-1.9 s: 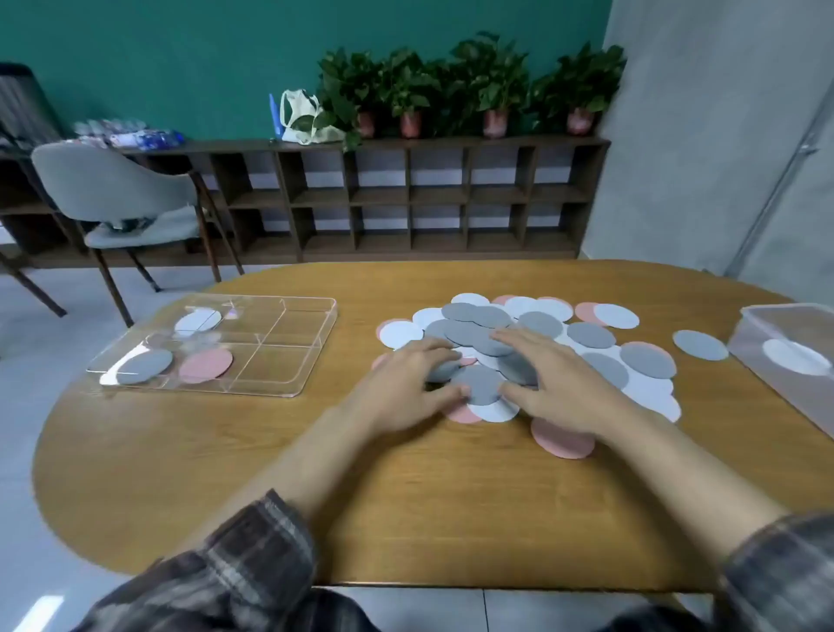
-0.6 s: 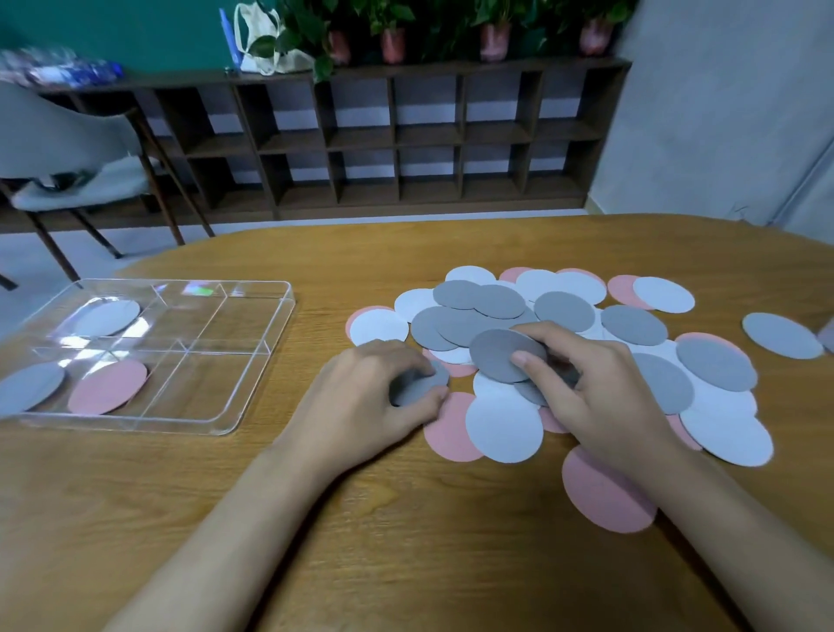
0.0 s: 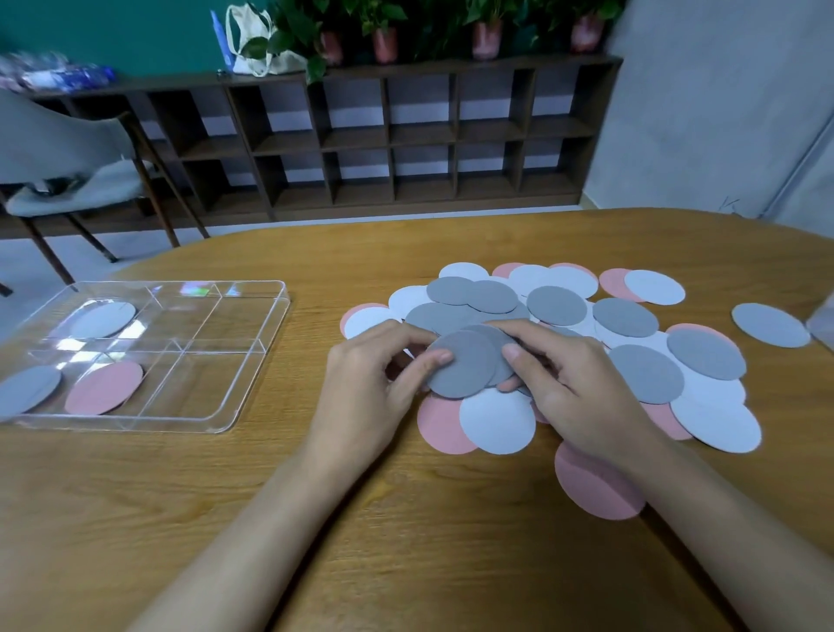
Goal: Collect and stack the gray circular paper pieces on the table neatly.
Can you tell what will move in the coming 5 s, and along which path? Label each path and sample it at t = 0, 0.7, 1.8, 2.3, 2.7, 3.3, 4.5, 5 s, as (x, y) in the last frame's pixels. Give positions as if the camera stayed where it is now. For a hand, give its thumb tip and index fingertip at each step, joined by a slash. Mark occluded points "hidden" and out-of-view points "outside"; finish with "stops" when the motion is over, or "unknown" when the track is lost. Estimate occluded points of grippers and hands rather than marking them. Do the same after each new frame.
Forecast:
stack of gray paper circles: (487, 354) (549, 319) (560, 330) (558, 346) (540, 356) (556, 344) (561, 337) (559, 335)
gray paper circle: hidden (496, 350) (542, 368) (529, 348) hidden hidden hidden hidden
gray paper circle: (537, 375) (537, 375) (582, 367) (548, 423) (548, 423) (539, 425) (502, 355) (523, 349)
left hand: (445, 350)/(439, 351) (507, 366)/(505, 354) (527, 347)/(525, 357) (501, 327)/(511, 329) (521, 342)/(507, 339) (540, 428)/(527, 390) (510, 372)/(493, 338) (501, 328)/(500, 336)
right hand: (512, 346)/(477, 333) (567, 311)/(548, 302) (587, 322)/(560, 310) (572, 333)/(540, 323) (556, 346)/(532, 328) (577, 331)/(551, 319) (577, 328)/(560, 304) (581, 326)/(556, 309)

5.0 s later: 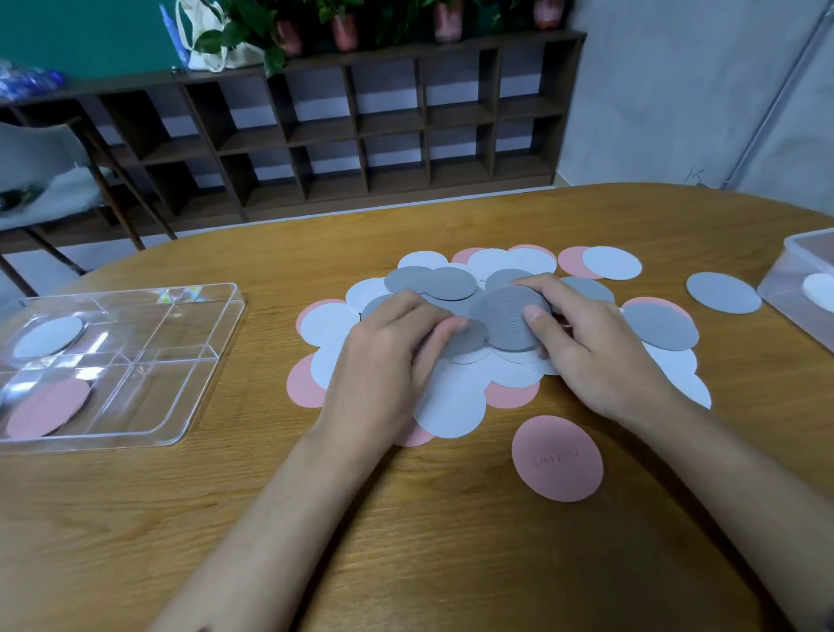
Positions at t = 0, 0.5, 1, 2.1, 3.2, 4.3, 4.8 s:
stack of gray paper circles: (509, 318) (484, 338) (498, 324) (517, 313) (508, 320) (489, 331) (478, 335)
gray paper circle: (457, 336) (482, 341) hidden hidden hidden hidden hidden
gray paper circle: (422, 305) (422, 305) (419, 315) (476, 333) hidden hidden hidden
gray paper circle: (380, 309) (380, 309) hidden hidden (418, 344) (476, 333) hidden
left hand: (448, 316)/(449, 324) (455, 326)/(455, 312) (428, 324)/(420, 297) (445, 314)/(439, 332) (438, 348)/(423, 322) (472, 334)/(460, 302) (462, 331)/(448, 287)
right hand: (530, 308)/(505, 293) (497, 336)/(476, 300) (517, 321)/(496, 294) (535, 306)/(509, 282) (522, 317)/(504, 277) (523, 312)/(482, 291) (499, 337)/(476, 299)

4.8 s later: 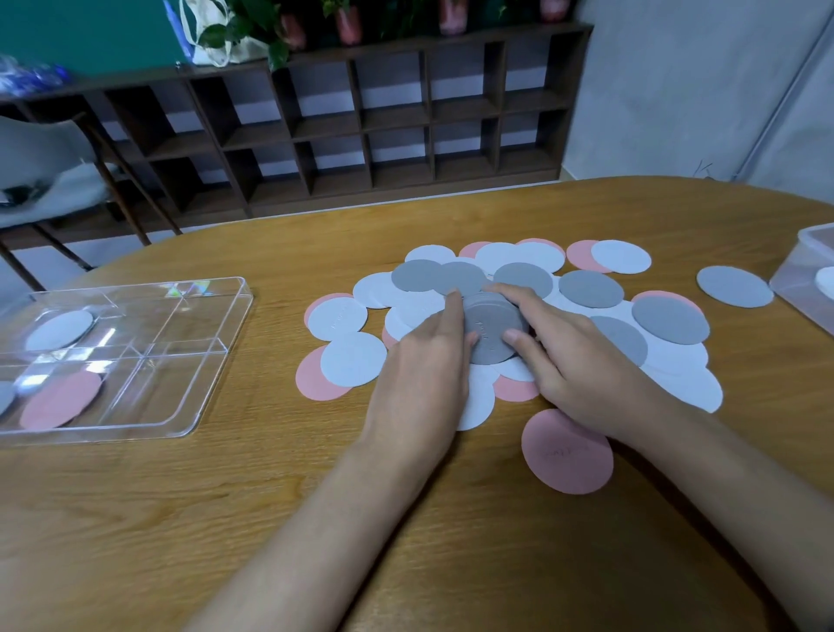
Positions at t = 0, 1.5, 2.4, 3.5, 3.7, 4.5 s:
stack of gray paper circles: (487, 328) (542, 288) (517, 299) (531, 294) (525, 301) (508, 314)
gray paper circle: (460, 278) (474, 307) (502, 313) hidden hidden hidden
gray paper circle: (416, 275) (414, 292) hidden (413, 306) hidden hidden
gray paper circle: hidden hidden hidden (481, 326) (479, 327) (504, 317)
left hand: (471, 324)/(457, 281) (470, 325)/(473, 304) (474, 303)/(468, 278) (482, 310)/(475, 330) (466, 294)/(462, 310) (492, 315)/(471, 313)
right hand: (508, 330)/(485, 292) (564, 284)/(552, 258) (543, 291)/(513, 265) (554, 289)/(531, 262) (547, 294)/(523, 266) (528, 307)/(508, 273)

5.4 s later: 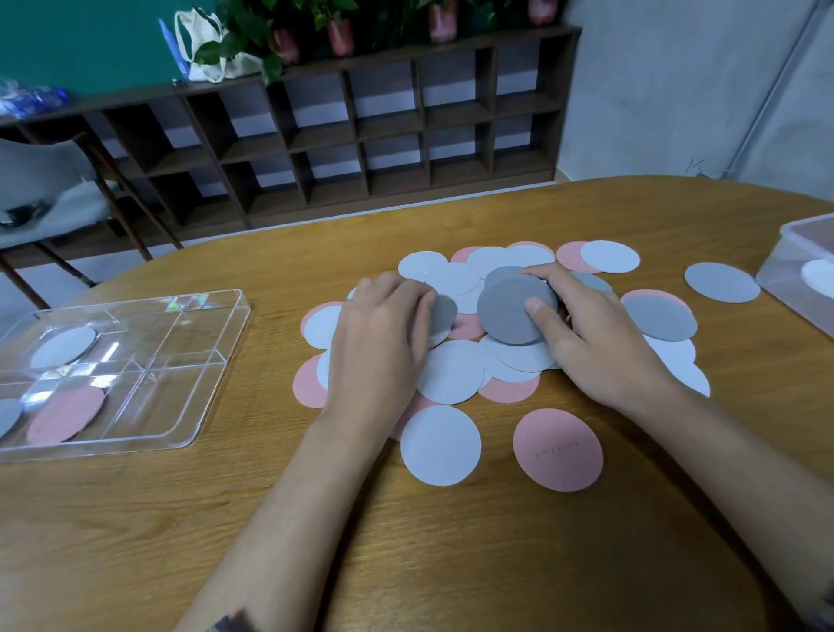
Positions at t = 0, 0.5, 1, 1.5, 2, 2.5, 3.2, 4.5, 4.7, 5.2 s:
stack of gray paper circles: (516, 310) (498, 318) (494, 324) (627, 297) (651, 298) (628, 321) (600, 331) (651, 286) (647, 288) (638, 304)
gray paper circle: (434, 315) (487, 318) hidden hidden hidden hidden hidden hidden hidden hidden
gray paper circle: (509, 275) (509, 275) (509, 275) (509, 275) (509, 275) (509, 275) (509, 275) (522, 294) (530, 297) (590, 322)
left hand: (420, 296)/(423, 302) (469, 315)/(456, 282) (479, 319)/(465, 283) (543, 349)/(540, 329) (614, 365)/(591, 352) (571, 315)/(567, 309) (581, 321)/(575, 284) (533, 304)/(527, 290) (531, 295)/(526, 311) (578, 303)/(575, 308)
right hand: (530, 302)/(516, 278) (531, 300)/(494, 278) (510, 324)/(502, 280) (646, 292)/(628, 279) (671, 297)/(660, 275) (639, 319)/(615, 294) (642, 318)/(610, 276) (676, 292)/(668, 261) (673, 296)/(662, 264) (665, 304)/(647, 258)

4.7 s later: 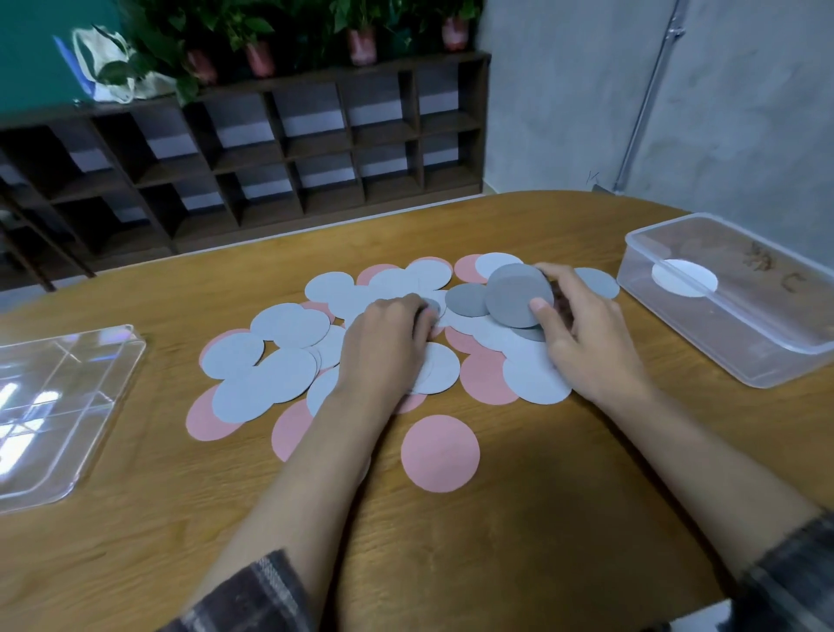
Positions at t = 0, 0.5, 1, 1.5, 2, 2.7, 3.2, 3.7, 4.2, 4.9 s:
stack of gray paper circles: (517, 296) (508, 311) (482, 326) (491, 327) (562, 290) (534, 301) (515, 316) (511, 323) (538, 303) (527, 299)
gray paper circle: (425, 310) (466, 330) (482, 330) hidden hidden hidden hidden hidden hidden hidden
gray paper circle: (530, 328) (530, 328) (530, 328) (530, 328) (530, 328) (518, 342) (501, 324) hidden hidden hidden
gray paper circle: (468, 300) (468, 300) (468, 300) (468, 300) (468, 300) (468, 300) (474, 307) (480, 314) (486, 322) (483, 310)
left hand: (422, 309)/(421, 323) (451, 314)/(450, 319) (464, 326)/(464, 287) (474, 323)/(459, 277) (501, 337)/(502, 313) (500, 337)/(501, 341) (479, 319)/(471, 305) (489, 312)/(485, 297) (489, 336)/(473, 300) (452, 296)/(457, 298)
right hand: (538, 301)/(527, 273) (528, 309)/(510, 269) (515, 321)/(490, 277) (508, 329)/(496, 301) (580, 293)/(578, 268) (553, 306)/(546, 278) (541, 313)/(516, 289) (524, 319)/(511, 281) (551, 303)/(547, 274) (540, 302)/(532, 265)

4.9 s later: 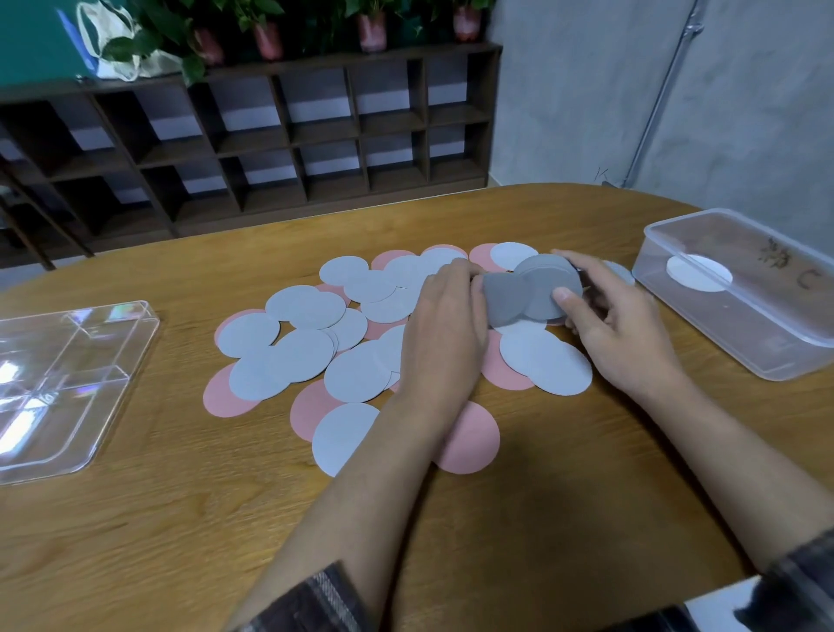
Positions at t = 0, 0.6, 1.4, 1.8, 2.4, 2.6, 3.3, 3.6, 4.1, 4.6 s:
stack of gray paper circles: (547, 287) (519, 303) (599, 316) (662, 325) (681, 320) (679, 322) (585, 327) (445, 333) (271, 355) (278, 348)
gray paper circle: (615, 274) (615, 274) (615, 274) (615, 274) (611, 276) (617, 272) (511, 308) (436, 330) hidden hidden
left hand: (474, 280)/(478, 283) (502, 298)/(492, 260) (531, 322)/(525, 289) (531, 317)/(536, 305) (609, 292)/(598, 261) (609, 273)/(586, 279) (489, 295)/(495, 291) (402, 331)/(412, 301) (260, 368)/(237, 307) (252, 359)/(234, 310)
right hand: (560, 290)/(553, 253) (553, 295)/(534, 255) (620, 321)/(613, 294) (679, 334)/(673, 307) (696, 326)/(696, 305) (694, 328)/(691, 307) (599, 333)/(596, 307) (463, 334)/(456, 296) (291, 352)/(267, 311) (297, 352)/(294, 299)

